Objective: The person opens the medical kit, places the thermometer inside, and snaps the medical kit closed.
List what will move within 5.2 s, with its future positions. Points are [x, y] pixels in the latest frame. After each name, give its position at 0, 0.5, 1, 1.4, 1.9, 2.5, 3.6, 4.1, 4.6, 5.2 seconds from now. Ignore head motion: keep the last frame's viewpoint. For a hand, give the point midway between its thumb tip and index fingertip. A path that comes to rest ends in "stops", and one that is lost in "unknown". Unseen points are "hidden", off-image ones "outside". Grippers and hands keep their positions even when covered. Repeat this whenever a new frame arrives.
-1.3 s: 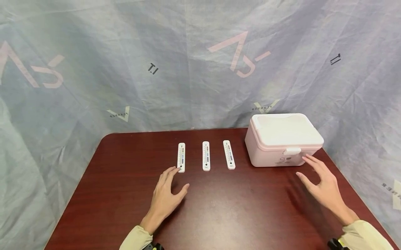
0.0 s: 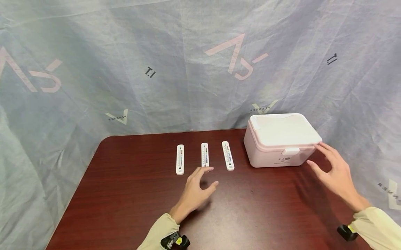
left hand: [217, 176] [226, 174] [238, 171] [245, 169] [255, 165] [266, 162] [281, 156] [287, 152] [290, 151] [291, 151]
right hand: [314, 155] [319, 150] [317, 145] [317, 142] [313, 140] stops

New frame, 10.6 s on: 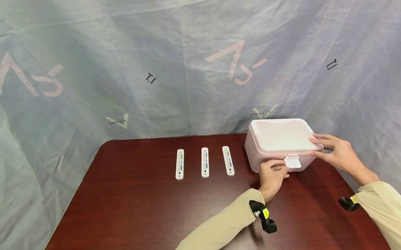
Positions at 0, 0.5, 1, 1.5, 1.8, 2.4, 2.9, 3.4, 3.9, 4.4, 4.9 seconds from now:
left hand: [289, 166] [289, 165] [280, 165] [269, 160] [264, 154] [266, 146] stops

